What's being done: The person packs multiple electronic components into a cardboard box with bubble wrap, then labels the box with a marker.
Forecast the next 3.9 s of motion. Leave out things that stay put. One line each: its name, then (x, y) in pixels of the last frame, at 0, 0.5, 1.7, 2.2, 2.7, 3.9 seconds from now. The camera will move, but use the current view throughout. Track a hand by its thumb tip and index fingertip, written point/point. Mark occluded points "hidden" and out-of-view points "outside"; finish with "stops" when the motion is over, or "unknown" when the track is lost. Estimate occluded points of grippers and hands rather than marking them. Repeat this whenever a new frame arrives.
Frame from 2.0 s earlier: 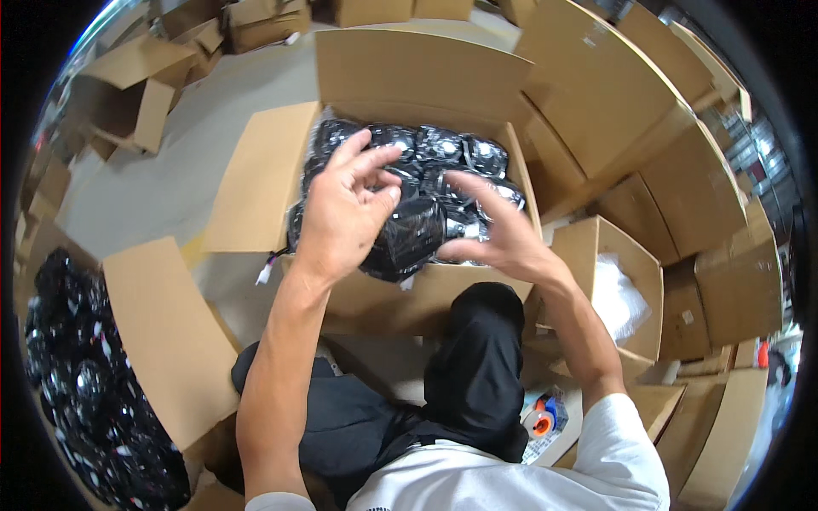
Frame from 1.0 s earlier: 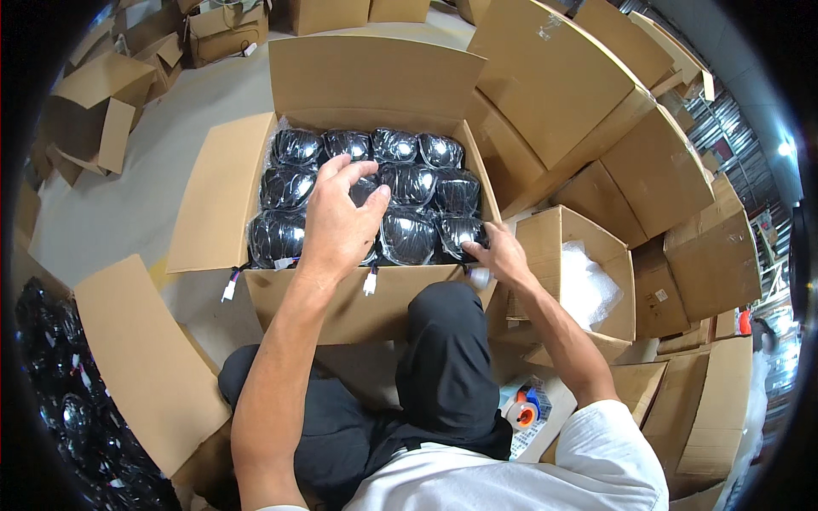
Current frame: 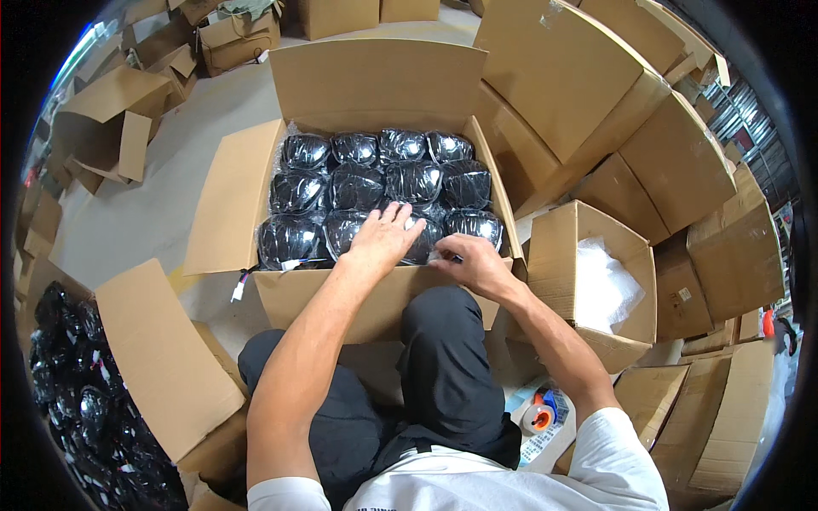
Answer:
left hand: (400, 242)/(418, 220) (400, 256)/(417, 210) (302, 228)/(295, 203) (285, 245)/(269, 222) (306, 228)/(281, 210) (293, 217)/(274, 223)
right hand: (437, 264)/(440, 253) (421, 265)/(420, 259) (376, 264)/(378, 259) (314, 276)/(310, 268) (322, 286)/(314, 270) (328, 269)/(327, 266)

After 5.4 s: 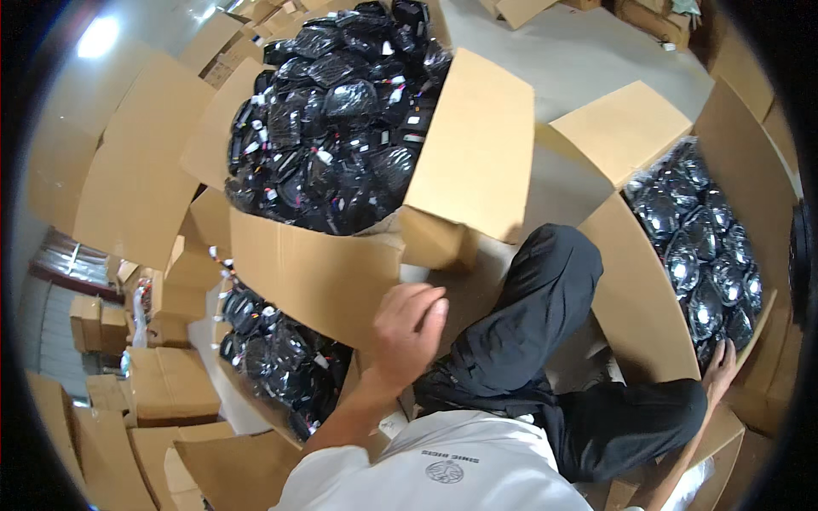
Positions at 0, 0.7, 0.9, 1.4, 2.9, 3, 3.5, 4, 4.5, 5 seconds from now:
bubble wrap sheet: (690, 485) (690, 485) (677, 495) (679, 499) (768, 322) (771, 326) (764, 217) (714, 218) (725, 207) (736, 209)
left hand: (452, 308)/(447, 293) (558, 283)/(557, 271) (562, 290)/(555, 273) (574, 290)/(568, 293) (764, 253)/(767, 219) (741, 237)/(748, 218) (762, 152)/(774, 144) (708, 169)/(700, 149) (690, 150)/(690, 132) (704, 151)/(704, 133)
right hand: (725, 345)/(730, 340) (686, 478)/(690, 487) (678, 459)/(676, 470) (714, 457)/(712, 459) unknown

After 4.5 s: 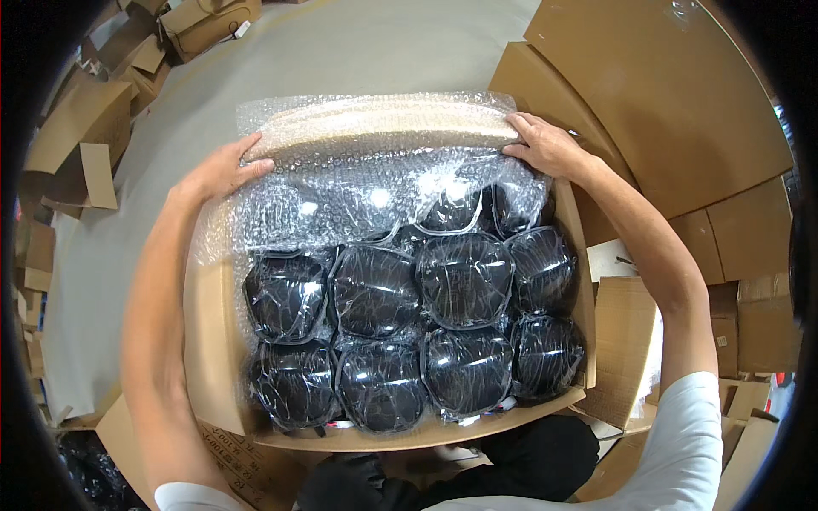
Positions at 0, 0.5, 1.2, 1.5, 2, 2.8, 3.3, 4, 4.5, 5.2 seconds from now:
bubble wrap sheet: (377, 166) (396, 143) (379, 101) stops
black plastic-wrapped component: hidden hidden hidden hidden hidden (99, 444) (102, 448) outside (248, 211) (257, 233)
black plastic-wrapped component: hidden hidden hidden hidden hidden hidden (97, 477) hidden (188, 432) (243, 497)
left hand: (272, 170)/(262, 136) (286, 146)/(270, 120) (244, 335)/(201, 272) unknown
right hand: (498, 146)/(504, 122) (508, 101)/(517, 98) (493, 112)/(505, 84) (544, 246)/(544, 209) (563, 391)/(564, 373) (550, 399)/(551, 391) (551, 393)/(555, 389) outside (253, 203)/(250, 214) (227, 428)/(234, 453)

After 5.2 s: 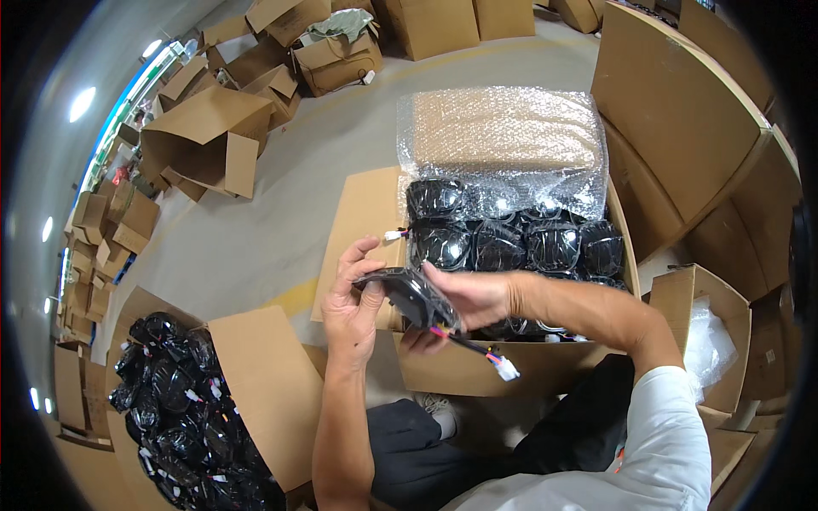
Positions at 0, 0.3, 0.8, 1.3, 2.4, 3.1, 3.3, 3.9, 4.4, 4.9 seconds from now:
black plastic-wrapped component: (415, 300) (462, 199) (494, 203) stops
black plastic-wrapped component: hidden hidden hidden (160, 323) (446, 299) (544, 195) stops
black plastic-wrapped component: hidden hidden hidden hidden (448, 391) (503, 295) (517, 289) (591, 195) (585, 194) (585, 194)
left hand: (374, 281)/(373, 266) (374, 278)/(356, 260) (241, 299)/(228, 294) (179, 317)/(169, 331) (409, 365)/(418, 331) (450, 288)/(453, 265) (455, 271)/(459, 247) (453, 250)/(459, 248) (417, 161)/(397, 150) (396, 125)/(391, 127)
right hand: (426, 253)/(399, 302) (484, 187)/(485, 190) (532, 224)/(540, 208) (547, 294)/(547, 275) (486, 300)/(459, 247) (546, 208)/(551, 200) (532, 293)/(511, 264) (589, 196)/(600, 185) (607, 152)/(625, 145) (606, 127)/(608, 124)

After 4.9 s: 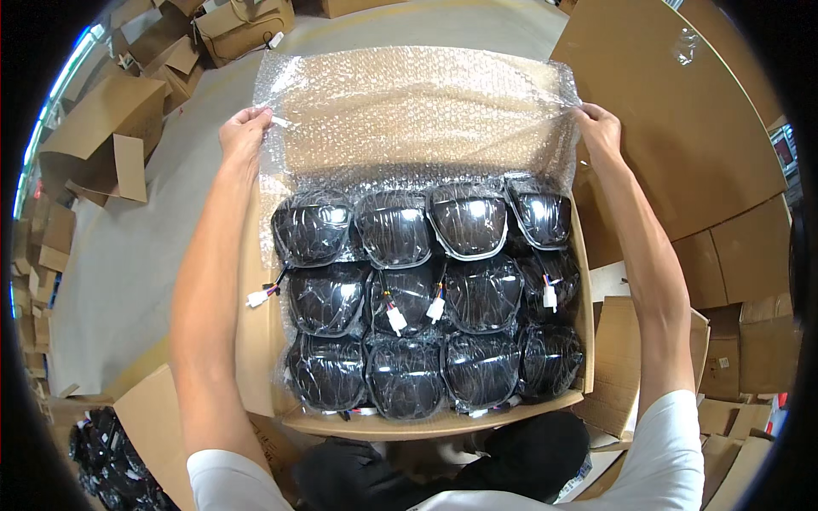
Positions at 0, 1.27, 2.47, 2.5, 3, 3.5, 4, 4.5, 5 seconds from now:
bubble wrap sheet: (419, 125) (429, 228) (425, 198) (423, 196) (419, 196) (460, 199) (461, 199) (460, 207) (471, 334)
left hand: (275, 112)/(271, 113) (366, 234)/(384, 198) (378, 201)/(382, 176) (377, 202)/(380, 176) (345, 208)/(345, 162) (399, 210)/(394, 166) (397, 202)/(394, 171) (335, 198)/(319, 169) (246, 327)/(227, 307)
right hand: (574, 112)/(576, 108) (481, 230)/(472, 182) (459, 189)/(463, 167) (459, 189)/(464, 167) (458, 191)/(462, 165) (483, 196)/(484, 165) (481, 193)/(486, 184) (494, 216)/(501, 183) (478, 270)/(488, 208)

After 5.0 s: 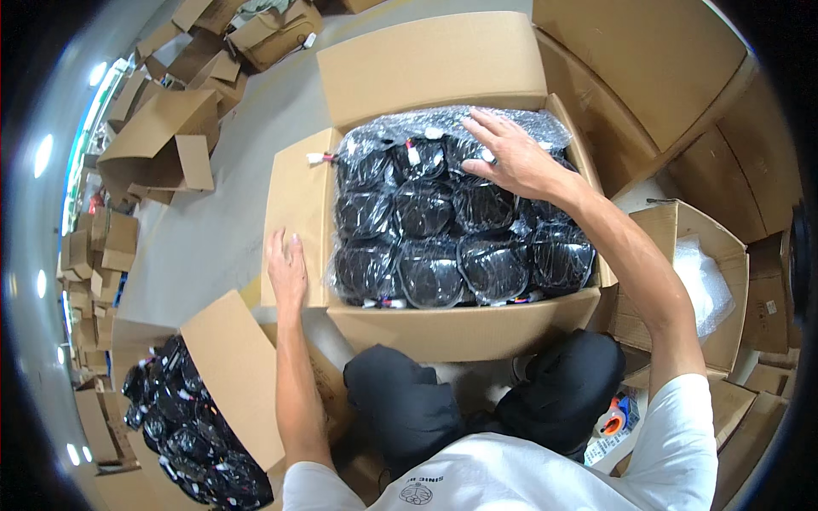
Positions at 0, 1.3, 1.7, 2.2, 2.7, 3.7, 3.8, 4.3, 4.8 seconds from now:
large cardboard box: (447, 211) (464, 209) (425, 211) (426, 217) (438, 219) (438, 197) (429, 192) (434, 183) (426, 181)
left hand: (304, 238)/(289, 229) (302, 307)/(299, 295) (283, 308)/(282, 303) (380, 335)/(369, 271) (351, 350)/(360, 318) (338, 291)/(330, 280) (335, 284)/(317, 270) (396, 264)/(371, 233) (418, 207)/(384, 178)
right hand: (478, 164)/(479, 119) (609, 235)/(584, 244) (567, 213)/(574, 193) (520, 284)/(515, 228) (581, 287)/(558, 258) (579, 242)/(586, 211) (571, 242)/(588, 201) (496, 239)/(510, 186) (409, 183)/(420, 143)

